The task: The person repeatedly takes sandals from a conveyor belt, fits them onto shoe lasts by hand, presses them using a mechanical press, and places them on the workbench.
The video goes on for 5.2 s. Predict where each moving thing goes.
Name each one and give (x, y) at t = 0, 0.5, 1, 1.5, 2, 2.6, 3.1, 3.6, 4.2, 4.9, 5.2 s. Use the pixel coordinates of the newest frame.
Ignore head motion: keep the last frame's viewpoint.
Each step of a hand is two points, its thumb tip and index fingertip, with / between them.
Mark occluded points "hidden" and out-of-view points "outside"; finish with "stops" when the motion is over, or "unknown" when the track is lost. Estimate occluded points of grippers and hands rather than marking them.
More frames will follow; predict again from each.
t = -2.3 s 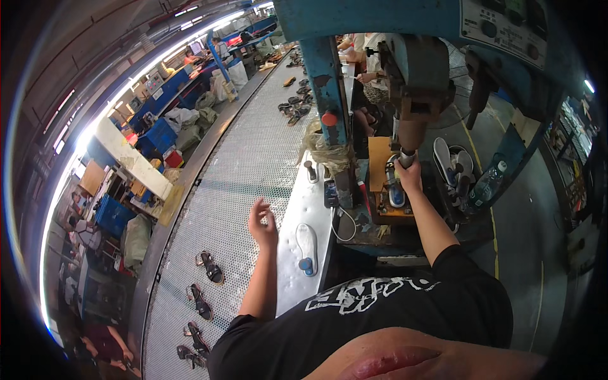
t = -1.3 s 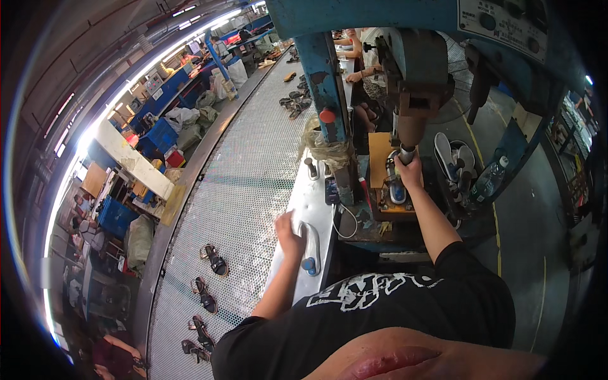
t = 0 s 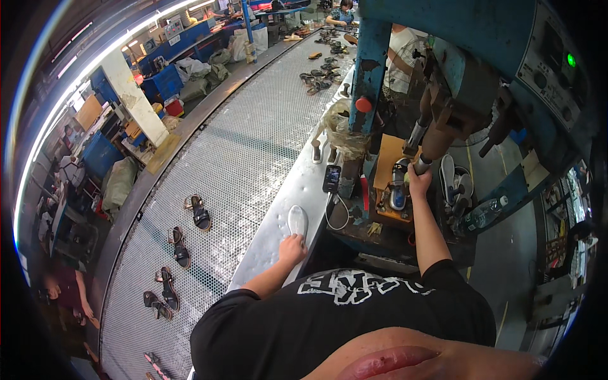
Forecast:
metal shoe last with blue post: (297, 228) (295, 243) (296, 229) (299, 246) (294, 237) (291, 231) (292, 238) (292, 240) (284, 242) (363, 225) (417, 250)
black strappy sandal: (199, 213) (199, 213) (199, 213) (199, 213) (199, 213) (199, 213) (199, 213) (198, 188) (231, 221) (364, 196) (427, 205)
left hand: (303, 246)/(302, 240) (302, 192)/(293, 167) (306, 253)/(307, 247) (310, 200)/(305, 174) (292, 253)/(291, 247) (295, 219)/(287, 199) (301, 254)/(298, 241) (229, 206)/(213, 202) (259, 216)/(272, 215) (358, 219)/(374, 229) (398, 226)/(391, 204)
right hand: (410, 164)/(416, 164) (412, 166)/(418, 164) (414, 161)/(422, 158) (411, 164)/(412, 167) (401, 170)/(408, 164) (420, 164)/(425, 163) (356, 231)/(358, 222) (298, 271)/(297, 262) (309, 245)/(313, 245) (355, 264)/(381, 238) (400, 276)/(419, 267)

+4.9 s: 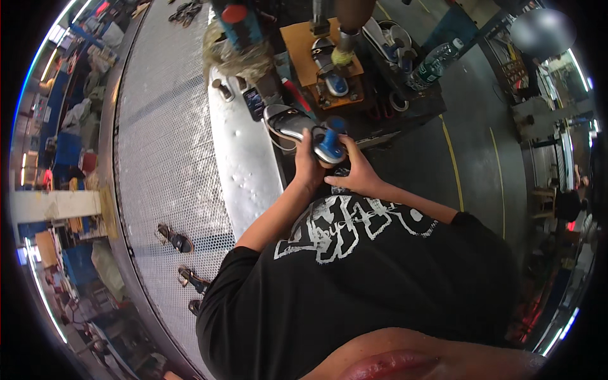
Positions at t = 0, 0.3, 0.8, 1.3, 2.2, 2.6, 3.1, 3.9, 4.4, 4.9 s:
metal shoe last with blue post: (312, 136) (382, 128) (343, 86) (335, 57) (333, 55) (306, 119) (290, 161) (337, 60) (335, 58) (328, 78)
metal shoe last with brown post: (332, 72) (332, 72) (307, 118) (246, 171) (244, 177) stops
black strappy sandal: (326, 60) (326, 60) (307, 111) (242, 164) stops
black strappy sandal: (293, 126) (372, 115) (336, 75) (324, 48) (326, 48) (298, 115) (165, 108) stops
black strappy sandal: (175, 238) (175, 238) (175, 238) (175, 238) (197, 233) (245, 181) (237, 129) (332, 48) (332, 47) (326, 64)
black strappy sandal: (194, 279) (194, 279) (194, 279) (194, 279) (194, 279) (194, 279) (194, 279) (194, 279) (185, 236) (222, 231)
left hand: (303, 130)/(326, 128) (348, 110)/(327, 92) (314, 156)/(306, 136) (264, 192)/(244, 182) (202, 242)/(203, 233) (284, 189)/(281, 175) (248, 143)/(260, 135) (247, 193)/(235, 189) (207, 237)/(204, 246) (245, 226)/(248, 214)
right hand: (328, 177)/(338, 136) (379, 160)/(393, 143) (342, 112)/(354, 96) (337, 73)/(355, 58) (332, 77)/(350, 60) (312, 137)/(318, 116) (324, 181)/(317, 161) (335, 82)/(349, 66) (334, 76)/(350, 62) (324, 100)/(336, 85)

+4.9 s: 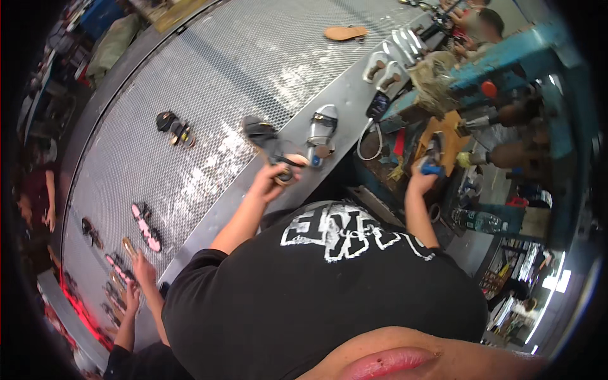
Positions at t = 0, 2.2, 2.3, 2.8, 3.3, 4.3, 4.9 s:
metal shoe last with blue post: (432, 157) (442, 152) (442, 152) (442, 152) (443, 152) (394, 165) (434, 146)
metal shoe last with brown post: (321, 136) (320, 133) (333, 134) (313, 143) (305, 140) stops
black strappy sandal: (323, 127) (319, 129) (330, 131) (320, 19) stops
black strappy sandal: (434, 147) (337, 12) stops
black strappy sandal: (269, 147) (446, 142) (446, 142) (446, 142) (447, 141) (353, 26) hidden
black strappy sandal: (176, 128) (206, 104) (225, 118) (258, 103) (244, 175) (376, 142) (432, 136)
left hand: (283, 167)/(292, 161) (204, 114)/(205, 112) (235, 134)/(240, 130) (270, 112)/(272, 108) (268, 198)/(261, 190) (382, 171)/(379, 159) (344, 190)/(346, 180)
right hand: (414, 164)/(429, 166) (307, 163)/(328, 148) (325, 158)/(339, 150) (312, 171)/(320, 151) (419, 161)/(439, 168) (377, 195)/(393, 182) (426, 154)/(444, 157)

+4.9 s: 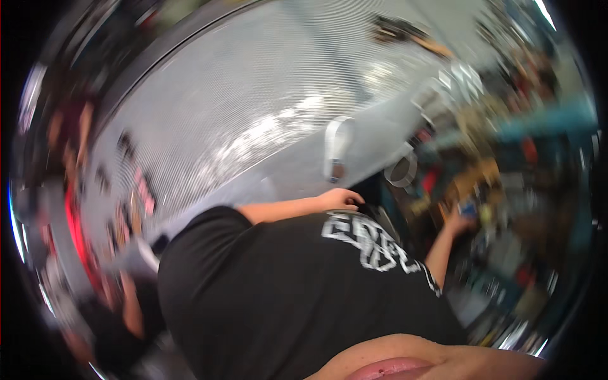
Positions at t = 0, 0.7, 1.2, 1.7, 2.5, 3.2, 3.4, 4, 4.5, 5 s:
metal shoe last with blue post: (465, 201) hidden hidden (478, 222) (406, 160) (404, 178) (438, 211) (472, 215) hidden hidden
black strappy sandal: (465, 190) hidden hidden (483, 210) (415, 156) (328, 21) stops
black strappy sandal: (126, 145) (126, 145) (144, 116) (212, 102) (342, 149) (402, 158) (448, 197) (483, 207) hidden hidden
left hand: (357, 210)/(363, 202) (166, 134)/(154, 133) (157, 130)/(151, 133) (226, 129)/(213, 119) (364, 159)/(375, 167) (398, 198)/(401, 186) (395, 212)/(405, 197) (324, 200)/(333, 190) (230, 124)/(229, 117) (137, 136)/(130, 143)
right hand: (454, 206)/(471, 216) (394, 192)/(404, 182) (406, 224)/(414, 217) (456, 211)/(468, 214) (397, 183)/(419, 167) (383, 207)/(404, 196) (411, 222)/(429, 227) (443, 219)/(462, 229) (360, 186)/(371, 166) (365, 176)/(367, 163)

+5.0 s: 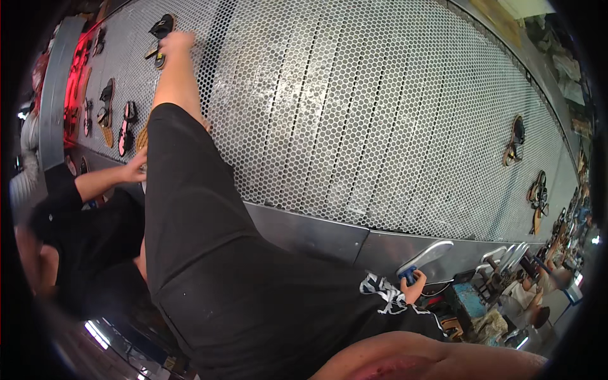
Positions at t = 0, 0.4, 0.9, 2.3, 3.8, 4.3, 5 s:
metal shoe last with brown post: (424, 260) (420, 255) (419, 257) (416, 271) (416, 271) (416, 271) (410, 254)
black strappy sandal: hidden hidden hidden (434, 319) (513, 183) stops
black strappy sandal: (161, 38) (151, 37) (233, 37) (377, 171) (446, 340) (444, 343) hidden
black strappy sandal: hidden hidden (108, 160) (108, 160) (108, 160) (108, 160) (124, 51)
left hand: (189, 35)/(175, 38) (171, 47)/(162, 48) (222, 65)/(216, 65) (353, 170)/(352, 162) (378, 297)/(389, 293) (346, 188)/(360, 178) (131, 75)/(123, 70)
right hand: (405, 279)/(416, 271) (401, 282)/(410, 276) (398, 279)/(406, 273) (416, 327)/(419, 338) (429, 322)/(426, 333) (401, 282)/(423, 282) (386, 282)/(394, 277)

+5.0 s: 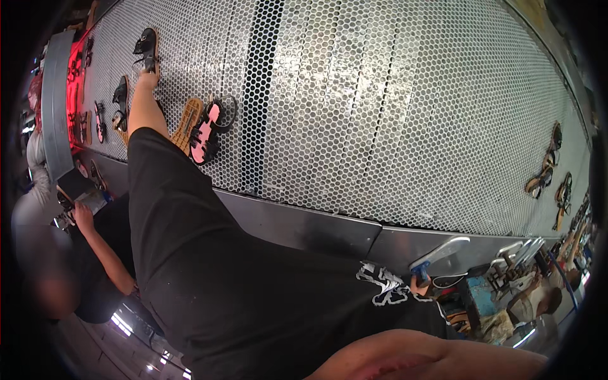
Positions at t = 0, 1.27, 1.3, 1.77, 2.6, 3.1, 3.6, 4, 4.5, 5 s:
metal shoe last with blue post: hidden (446, 347) (447, 345) (431, 354) (433, 361) (444, 350) stops
metal shoe last with brown post: (438, 255) (437, 259) (437, 259) (437, 259) (437, 259) (437, 259) (437, 259) (437, 259) (436, 258) (422, 339)
black strappy sandal: hidden (456, 343) (457, 341) (445, 327) (534, 162) stops
black strappy sandal: (146, 52) (398, 208) (399, 214) (419, 311) (442, 361) (453, 344) (456, 350) stops
black strappy sandal: hidden (147, 165) (147, 165) (147, 165) (147, 165) (147, 165) (175, 123) (214, 116) (339, 109) (451, 375)
left hand: (158, 72)/(149, 69) (375, 153)/(368, 134) (377, 157)/(371, 139) (415, 275)/(423, 267) (415, 341)/(441, 336) (403, 296)/(416, 293) (205, 99)/(201, 90) (231, 54)/(228, 38) (313, 56)/(314, 48) (472, 246)/(472, 253)
right hand: (413, 279)/(421, 275) (452, 326)/(448, 336) (452, 326)/(448, 336) (428, 329)/(437, 329) (422, 332)/(425, 340) (442, 332)/(440, 344) (400, 286)/(415, 282) (394, 288)/(409, 282) (405, 272)/(416, 271) (418, 355)/(414, 350)

